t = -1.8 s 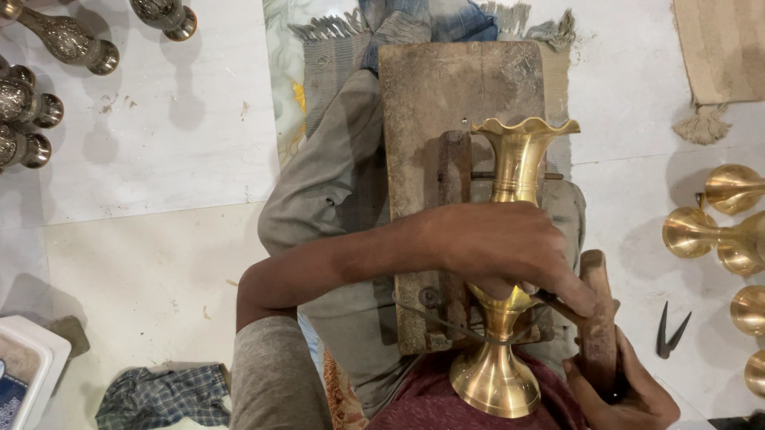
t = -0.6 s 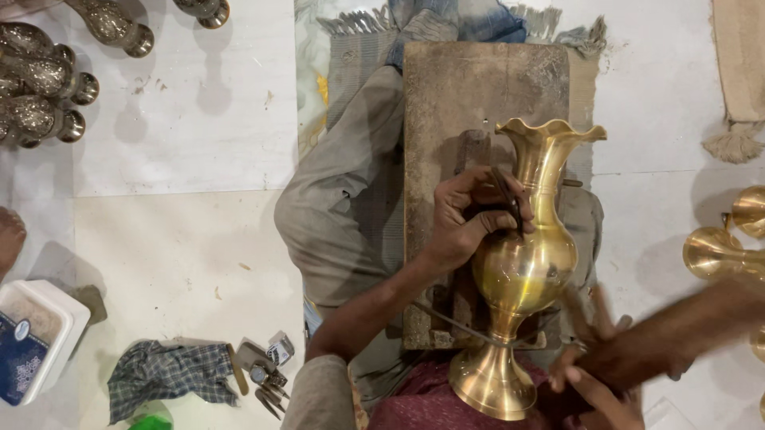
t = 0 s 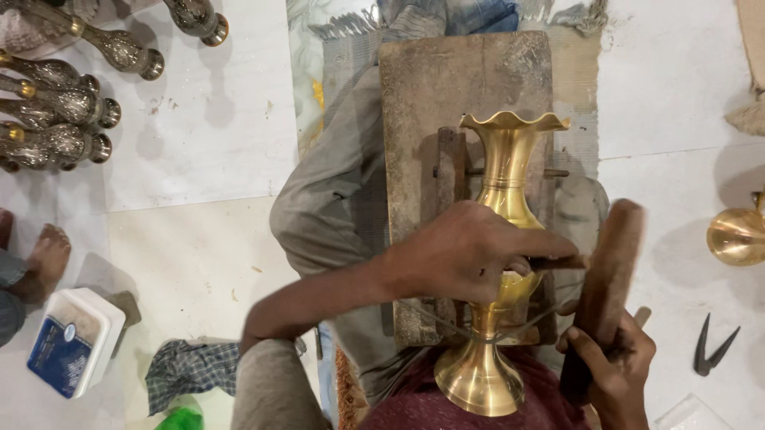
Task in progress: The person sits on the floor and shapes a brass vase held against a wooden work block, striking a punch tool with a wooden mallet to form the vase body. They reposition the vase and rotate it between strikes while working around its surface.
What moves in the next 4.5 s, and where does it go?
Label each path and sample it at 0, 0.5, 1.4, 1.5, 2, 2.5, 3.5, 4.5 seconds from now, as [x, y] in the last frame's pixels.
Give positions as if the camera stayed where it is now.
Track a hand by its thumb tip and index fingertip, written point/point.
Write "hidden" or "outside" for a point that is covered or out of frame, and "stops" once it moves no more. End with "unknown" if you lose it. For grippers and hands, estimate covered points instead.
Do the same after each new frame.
wooden mallet stick: [605, 296] [604, 314] [626, 288] [664, 260] [583, 243] [539, 240] [728, 373] hidden
small metal punch: [552, 263] [556, 295] [506, 259] [516, 265] hidden hidden [403, 226] [383, 244]
left hand: [523, 270]/[577, 254] [521, 265]/[585, 289] [493, 289]/[535, 252] [498, 293]/[525, 249] [471, 286]/[489, 260] [467, 275]/[470, 260] [420, 235]/[405, 217] [398, 253]/[381, 233]
right hand: [575, 333]/[584, 294] [577, 345]/[614, 303] [669, 321]/[679, 267] [677, 315]/[675, 257] [684, 284]/[634, 223] [650, 259]/[549, 224] [541, 346]/[568, 305] [644, 403]/[682, 386]

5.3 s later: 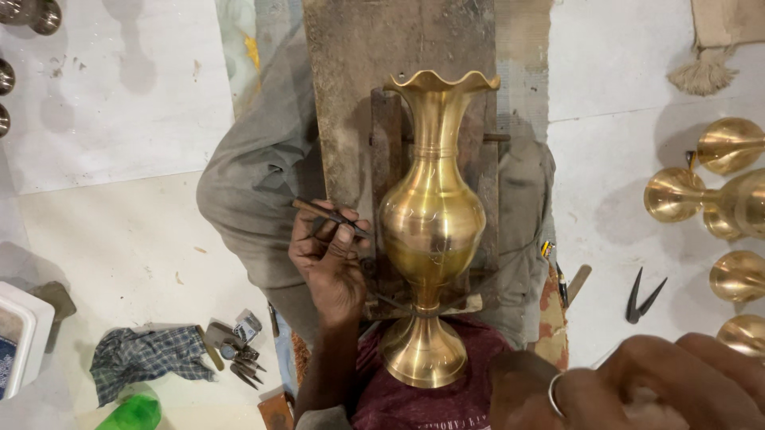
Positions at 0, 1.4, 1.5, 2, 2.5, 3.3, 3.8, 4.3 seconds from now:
wooden mallet stick: hidden [503, 164] [513, 168] [529, 205] [547, 250] [532, 292] [535, 259] [605, 209]
small metal punch: [330, 216] [418, 211] [419, 211] [442, 221] [463, 234] [483, 244] [480, 221] [469, 215]
brass vase with wavy rim: [433, 229] [435, 233] [433, 234] [430, 235] [424, 236] [421, 240] [423, 240] [429, 240]
left hand: [345, 224]/[327, 204] [407, 245]/[416, 201] [406, 244]/[418, 206] [431, 257]/[439, 192] [430, 252]/[479, 207] [459, 227]/[515, 239] [431, 216]/[501, 203] [436, 242]/[471, 193]
right hand: [598, 361]/[623, 350] [562, 212]/[522, 136] [569, 203]/[519, 136] [592, 226]/[567, 181] [573, 283]/[580, 235] [510, 322]/[542, 285] [520, 307]/[542, 268] [585, 279]/[596, 221]

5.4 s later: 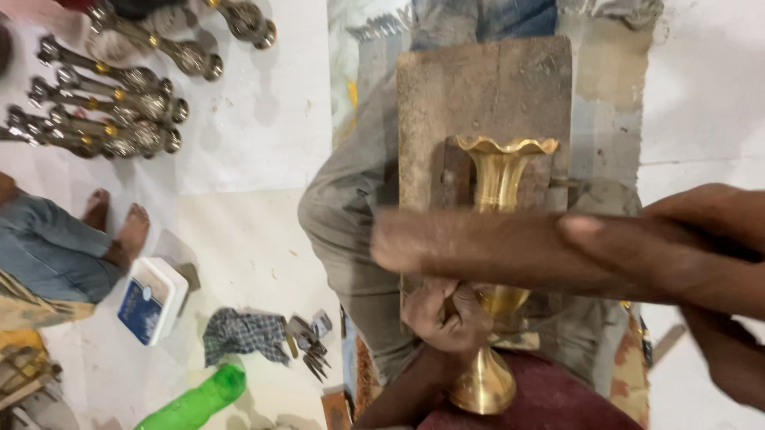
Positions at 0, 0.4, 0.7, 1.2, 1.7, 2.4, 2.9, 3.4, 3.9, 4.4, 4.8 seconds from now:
wooden mallet stick: [556, 253] [577, 260] [685, 270] [712, 359] [658, 383] [625, 311] outside [669, 269] [625, 229] [545, 220] [641, 258]
small metal punch: hidden hidden [526, 265] [554, 281] [567, 309] [559, 256] [553, 259] [524, 255] [496, 255] [518, 263] [536, 270]
brass vase with wavy rim: [497, 287] [498, 281] [495, 264] [496, 264] [504, 265] [506, 270] [507, 268] [505, 270] [510, 267] [518, 266] [518, 269]
left hand: [461, 280]/[464, 270] [477, 279]/[487, 261] [490, 276]/[518, 247] [502, 277]/[569, 261] [528, 268]/[595, 298] [507, 262]/[567, 244] [506, 265]/[564, 247] [507, 286]/[529, 232] [484, 252]/[498, 238] [491, 258]/[507, 253] [510, 268]/[535, 249]
right hand: [649, 282]/[576, 247] [707, 295]/[642, 246] [710, 335]/[706, 267] [667, 370]/[683, 353] [642, 391]/[646, 374] [593, 349]/[639, 305] [687, 352]/[728, 302] [737, 349]/[713, 282] [720, 286]/[651, 217] [660, 256]/[549, 201] [721, 314]/[694, 243]

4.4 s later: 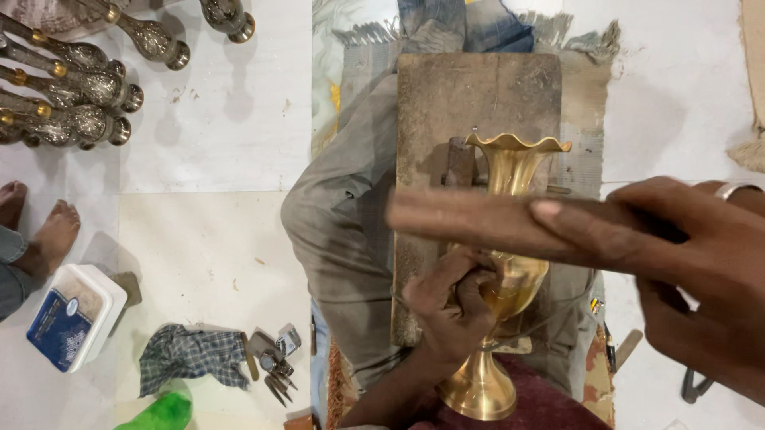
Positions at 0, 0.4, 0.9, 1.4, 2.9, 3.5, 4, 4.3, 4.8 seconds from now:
wooden mallet stick: [532, 227] [604, 267] [699, 317] [632, 376] [663, 277] [593, 235] [553, 235] [545, 245] [570, 221]
small metal punch: [504, 270] [519, 277] [536, 285] [551, 316] [513, 267] [489, 259] [488, 268] [494, 269] [503, 272]
left hand: [478, 264]/[495, 259] [492, 276]/[516, 257] [510, 281]/[549, 274] [512, 303]/[567, 310] [515, 288]/[528, 244] [479, 271]/[493, 251] [483, 276]/[487, 263] [480, 279]/[483, 263] [486, 281]/[504, 263]
right hand: [634, 261]/[538, 208] [671, 318]/[651, 253] [668, 362]/[672, 338] [652, 389]/[663, 374] [699, 350]/[698, 310] [693, 309]/[651, 252] [679, 279]/[572, 211] [666, 277]/[541, 226] [676, 279]/[594, 199]

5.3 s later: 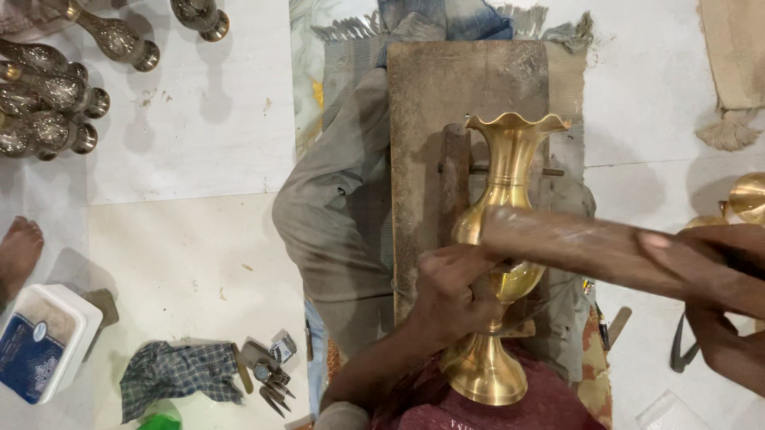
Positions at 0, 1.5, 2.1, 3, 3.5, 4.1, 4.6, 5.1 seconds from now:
wooden mallet stick: [604, 254] [626, 320] [579, 239] [667, 155] [602, 304] [629, 378] [605, 261] [526, 224]
small metal punch: [500, 263] [473, 246] [470, 244] [465, 241] [563, 294] [556, 304] [482, 254] [492, 254]
left hand: [490, 274]/[504, 255] [483, 250]/[488, 234] [471, 258]/[490, 249] [472, 257]/[466, 233] [527, 272]/[583, 280] [539, 278]/[568, 297] [486, 252]/[490, 242] [481, 264]/[478, 246]
right hand: [669, 307]/[647, 266] [586, 341]/[624, 304] [660, 284]/[611, 217] [624, 229]/[626, 193] [565, 337]/[584, 311] [598, 376]/[614, 373] [592, 307]/[623, 246] [629, 239]/[538, 196]

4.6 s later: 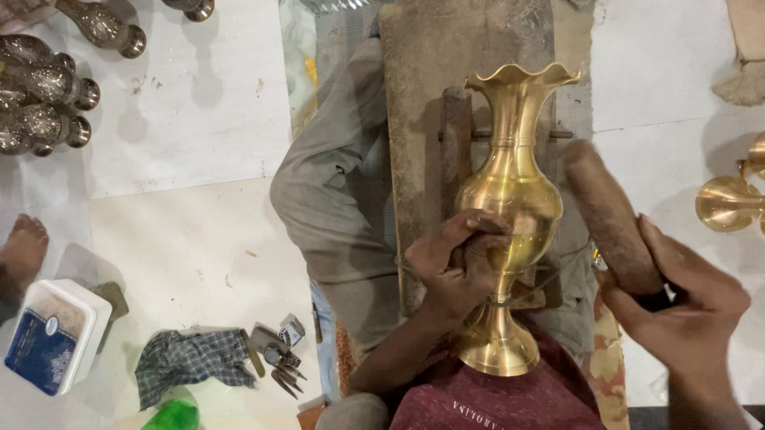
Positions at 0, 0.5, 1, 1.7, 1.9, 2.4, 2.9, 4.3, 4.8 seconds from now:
wooden mallet stick: [616, 227] [533, 192] [616, 140] [625, 295] [656, 314] [614, 307] [558, 200] [666, 117] [575, 280]
small metal punch: [488, 226] [498, 225] [507, 225] [540, 257] [553, 263] [539, 228] [482, 231] [481, 215] [547, 259]
brass vase with wavy rim: [509, 220] [508, 226] [502, 217] [502, 219] [502, 219] [506, 224] [513, 229] [511, 225] [492, 217]
left hand: [492, 224]/[495, 213] [487, 237]/[483, 219] [496, 246]/[506, 210] [534, 264]/[556, 238] [532, 272]/[566, 254] [535, 244]/[561, 229] [482, 234]/[489, 221] [484, 225]/[480, 203] [510, 245]/[561, 245]
right hand: [603, 275]/[635, 210] [642, 202]/[544, 161] [674, 224]/[606, 161] [658, 325]/[663, 288] [637, 336]/[652, 310] [593, 339]/[619, 323] [601, 254]/[595, 179] [642, 202]/[654, 148] [549, 320]/[578, 276]

